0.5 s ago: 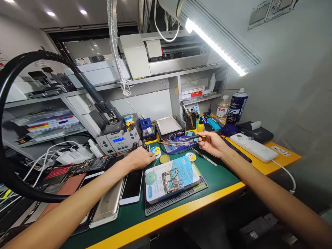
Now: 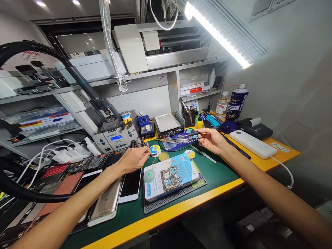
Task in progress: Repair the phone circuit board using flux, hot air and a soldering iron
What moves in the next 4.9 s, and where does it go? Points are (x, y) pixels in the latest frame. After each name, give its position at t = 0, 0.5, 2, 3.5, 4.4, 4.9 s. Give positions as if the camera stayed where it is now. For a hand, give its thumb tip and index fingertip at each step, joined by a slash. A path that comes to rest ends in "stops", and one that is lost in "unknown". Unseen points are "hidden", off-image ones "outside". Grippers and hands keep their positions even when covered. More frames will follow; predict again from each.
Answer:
grey soldering iron: (198, 134) hidden (195, 136) (168, 153) (186, 139) (184, 145)
left hand: (150, 159)/(150, 152) (142, 161)/(142, 155) (142, 156)/(144, 154) (152, 162)/(151, 157) (153, 164)/(156, 160) (154, 180)/(156, 172)

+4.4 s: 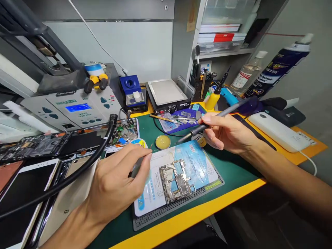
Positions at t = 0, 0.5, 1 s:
grey soldering iron: (210, 122) (206, 133) (205, 137)
left hand: (148, 158)/(153, 154) (150, 185)/(153, 174) (164, 198)/(166, 174)
right hand: (203, 120)/(200, 124) (196, 141)/(196, 144) (193, 146)/(194, 148)

